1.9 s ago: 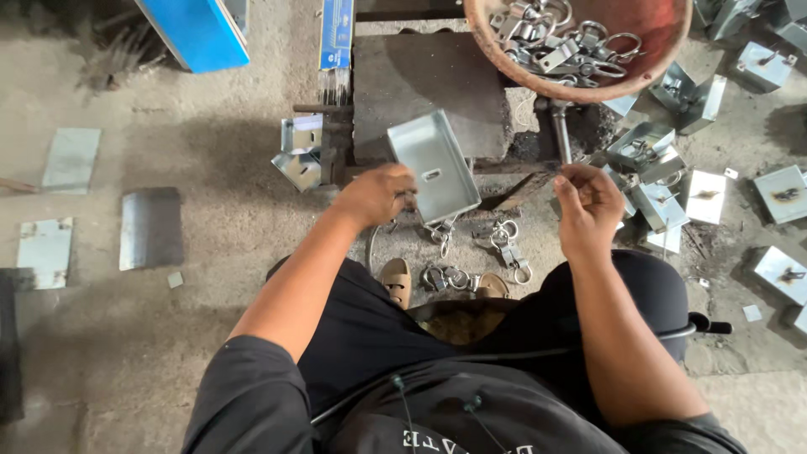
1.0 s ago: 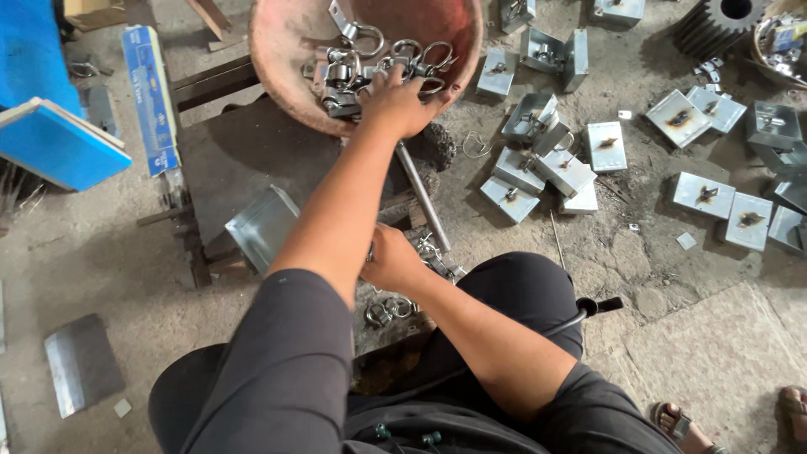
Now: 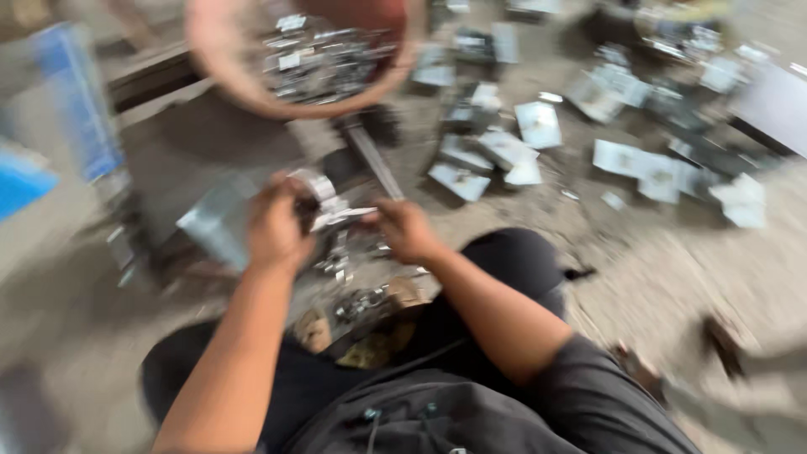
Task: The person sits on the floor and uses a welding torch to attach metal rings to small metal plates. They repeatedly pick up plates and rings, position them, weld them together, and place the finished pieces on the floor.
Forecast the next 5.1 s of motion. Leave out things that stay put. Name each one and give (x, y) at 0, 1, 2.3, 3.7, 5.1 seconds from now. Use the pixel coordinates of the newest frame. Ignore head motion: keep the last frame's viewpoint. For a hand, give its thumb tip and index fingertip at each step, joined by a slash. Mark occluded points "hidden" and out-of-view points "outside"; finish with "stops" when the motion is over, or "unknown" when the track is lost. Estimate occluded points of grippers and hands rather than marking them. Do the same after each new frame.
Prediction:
slotted galvanized metal box: (222, 221) (222, 221) (222, 221) (245, 182) (231, 191)
steel ring with flat tab: (323, 202) (229, 194) (241, 192) (246, 173) (217, 173)
steel-handled hammer: (371, 156) (371, 156) (435, 236) (389, 163) (346, 212)
welding electrode holder with cable: (577, 274) (577, 274) (577, 274) (577, 274) (602, 215)
left hand: (284, 174)/(296, 181) (195, 169)/(200, 170) (217, 172)/(219, 170) (252, 184)/(235, 166) (205, 170)/(202, 166)
right hand: (377, 217)/(369, 209) (411, 182)/(419, 153) (371, 237)/(379, 232) (428, 190)/(429, 169) (624, 208)/(603, 211)

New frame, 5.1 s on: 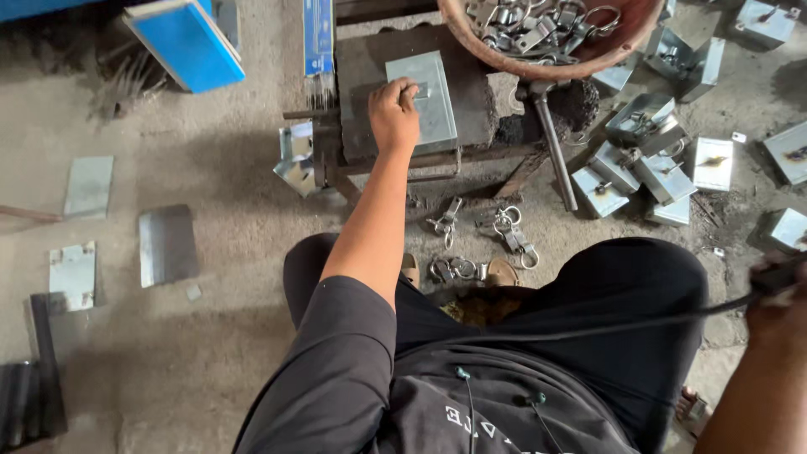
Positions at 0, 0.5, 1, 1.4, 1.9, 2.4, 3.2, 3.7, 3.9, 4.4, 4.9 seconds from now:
slotted galvanized metal box: (422, 98) (422, 98) (422, 98) (422, 98) (422, 98) (422, 98) (422, 98) (422, 98) (422, 98) (422, 98) (397, 95)
steel ring with flat tab: (421, 91) (421, 91) (421, 91) (421, 91) (421, 91) (421, 91) (421, 91) (421, 91) (421, 91) (421, 91) (397, 88)
welding electrode holder with cable: (779, 280) (620, 178) (554, 160) (538, 165) (539, 163) (540, 160) (538, 163) (538, 162) (535, 161) (554, 168) (550, 167)
left hand: (411, 90)/(411, 85) (412, 88)/(414, 84) (409, 91)/(411, 87) (412, 91)/(412, 89) (410, 92)/(411, 82) (401, 97)/(392, 81) (411, 89)/(375, 73) (407, 90)/(374, 75) (404, 91)/(374, 79) (378, 98)/(349, 96) (434, 126)/(371, 112)
right hand: outside/(778, 282) (649, 162)/(643, 147) (523, 177)/(552, 157) (509, 179)/(536, 158) (508, 179)/(534, 161) (507, 177)/(531, 161) (509, 177)/(532, 160) (505, 177)/(529, 159) (507, 176)/(531, 158) (549, 155)/(565, 141) (549, 146)/(568, 133)

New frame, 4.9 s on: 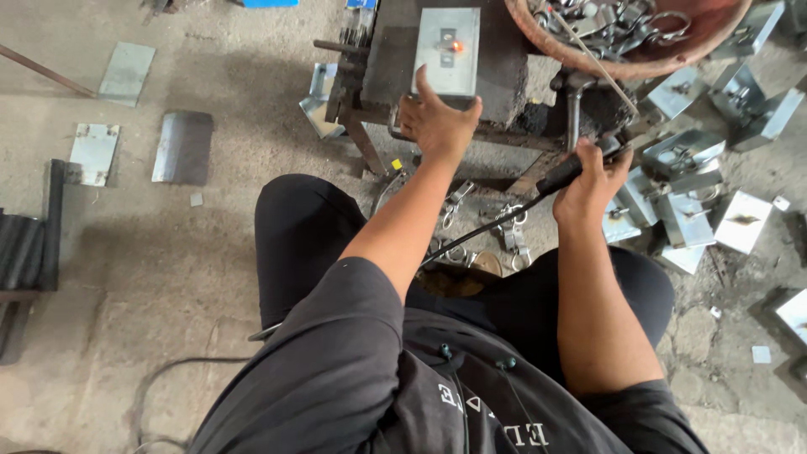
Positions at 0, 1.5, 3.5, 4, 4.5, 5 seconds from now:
slotted galvanized metal box: (446, 53) (455, 81) (461, 87) stops
steel ring with flat tab: (448, 48) (457, 78) stops
welding electrode holder with cable: (580, 164) (561, 147) (576, 143) (457, 186) (449, 176) (449, 170)
left hand: (476, 98)/(415, 68) (409, 121)/(409, 56) unknown
right hand: (585, 145)/(608, 137) (539, 147)/(562, 128) (567, 138)/(602, 114) (447, 197)/(465, 160) (437, 189)/(446, 152) (438, 177)/(453, 140)

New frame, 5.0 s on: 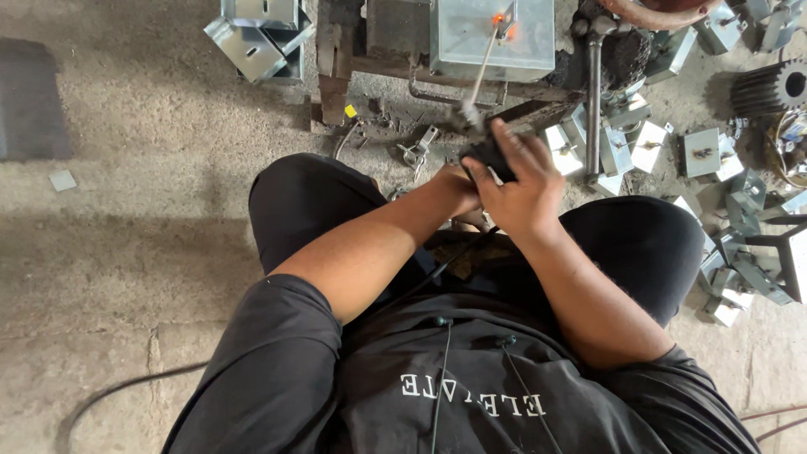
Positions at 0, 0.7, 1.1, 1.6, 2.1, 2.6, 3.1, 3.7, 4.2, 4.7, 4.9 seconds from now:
slotted galvanized metal box: (494, 34) (494, 34) (494, 34) (494, 34) (494, 34) (494, 34) (494, 34) (494, 34) (501, 59) (693, 172) outside
steel ring with flat tab: (503, 25) (503, 25) (503, 25) (503, 25) (503, 25) (503, 25) (503, 25) (503, 25) (507, 56) (683, 200) hidden
welding electrode holder with cable: (492, 151) (470, 154) (468, 149) (461, 147) (471, 150) (485, 146) (497, 152) (704, 223) (672, 298) (672, 313) (672, 313)
left hand: (482, 193)/(499, 172) (500, 207)/(509, 196) (485, 232)/(509, 202) (494, 230)/(513, 198) (494, 230)/(511, 201) (492, 233)/(508, 205) (485, 233)/(499, 207) (478, 127)/(472, 78) (435, 96)/(458, 16) (634, 182)/(688, 139) (738, 224)/(803, 162)
right hand: (472, 159)/(504, 116) (462, 166)/(486, 123) (468, 166)/(491, 122) (464, 164)/(485, 122) (468, 163)/(492, 121) (476, 160)/(500, 119) (477, 159)/(504, 118) (719, 220)/(689, 195) (638, 293)/(615, 310) (634, 306)/(616, 317) (649, 315)/(633, 324)

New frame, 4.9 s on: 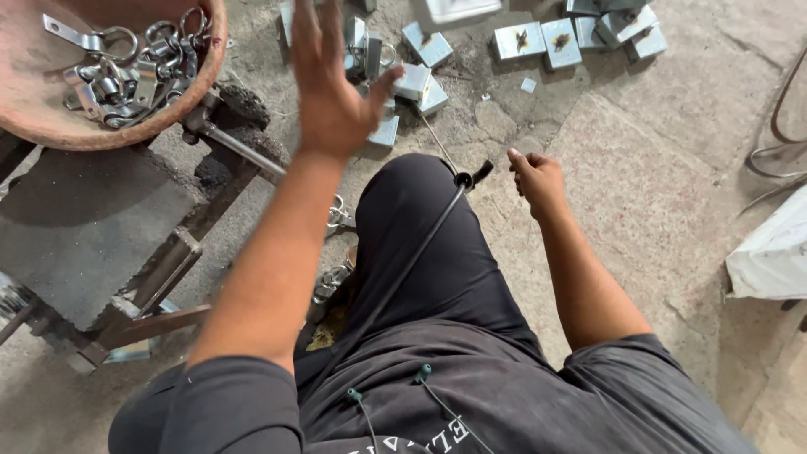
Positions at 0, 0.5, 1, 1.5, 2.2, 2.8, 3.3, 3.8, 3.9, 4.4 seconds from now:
slotted galvanized metal box: outside outside outside outside outside outside (188, 445) (267, 423) stops
slotted galvanized metal box: (82, 376) (82, 376) (82, 376) (82, 376) (82, 376) (82, 376) (178, 406) (155, 414) stops
slotted galvanized metal box: (168, 330) (168, 330) (168, 330) (168, 330) (168, 330) (168, 330) (246, 376) (240, 379) (239, 380) (233, 384)
slotted galvanized metal box: hidden hidden hidden hidden hidden hidden (124, 380) (124, 380) (124, 380) (171, 357)
slotted galvanized metal box: hidden hidden hidden hidden hidden hidden (139, 335) (139, 335) (139, 335) (184, 307)
left hand: (399, 77)/outside (228, 315)/(203, 284) (195, 398)/(203, 395) (238, 351)/(232, 354) (199, 326)/(189, 323) (223, 327)/(228, 324) (299, 374)/(301, 371) (205, 324)/(193, 327) (192, 313)/(168, 315) (222, 304)/(232, 303)
right hand: (513, 150)/(514, 169) (467, 132)/(471, 147) (186, 291)/(182, 278) (157, 329)/(122, 295) (184, 330)/(151, 300) (182, 314)/(155, 286) (175, 305)/(156, 273) (178, 302)/(160, 273) (178, 301)/(161, 274) (174, 297)/(160, 270)

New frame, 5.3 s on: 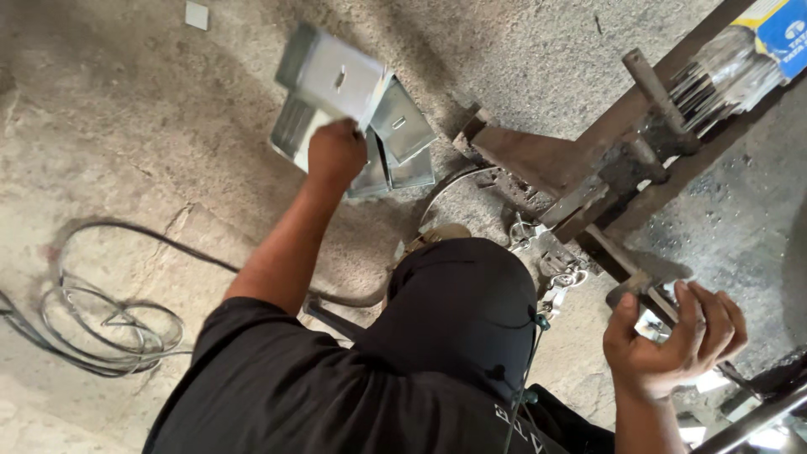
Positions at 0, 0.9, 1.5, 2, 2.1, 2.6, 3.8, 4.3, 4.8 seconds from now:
steel-handled hammer: (763, 414) (763, 414) (763, 414) (763, 414) (763, 414) (763, 414) (763, 414) (763, 414) outside
slotted galvanized metal box: (296, 132) (335, 168) (663, 313) (782, 373) (767, 364) (768, 353) stops
slotted galvanized metal box: (343, 78) (383, 202) stops
left hand: (360, 133)/(359, 128) (336, 166)/(323, 153) (579, 241)/(594, 221) (706, 358)/(739, 370) (690, 356)/(724, 364) outside outside outside outside
right hand: (633, 294)/(679, 289) (654, 298)/(697, 294) (722, 443)/(767, 444) (725, 409)/(756, 394) (718, 402)/(753, 390) (730, 401)/(766, 391) outside (731, 385)/(792, 406) (718, 406)/(757, 399)

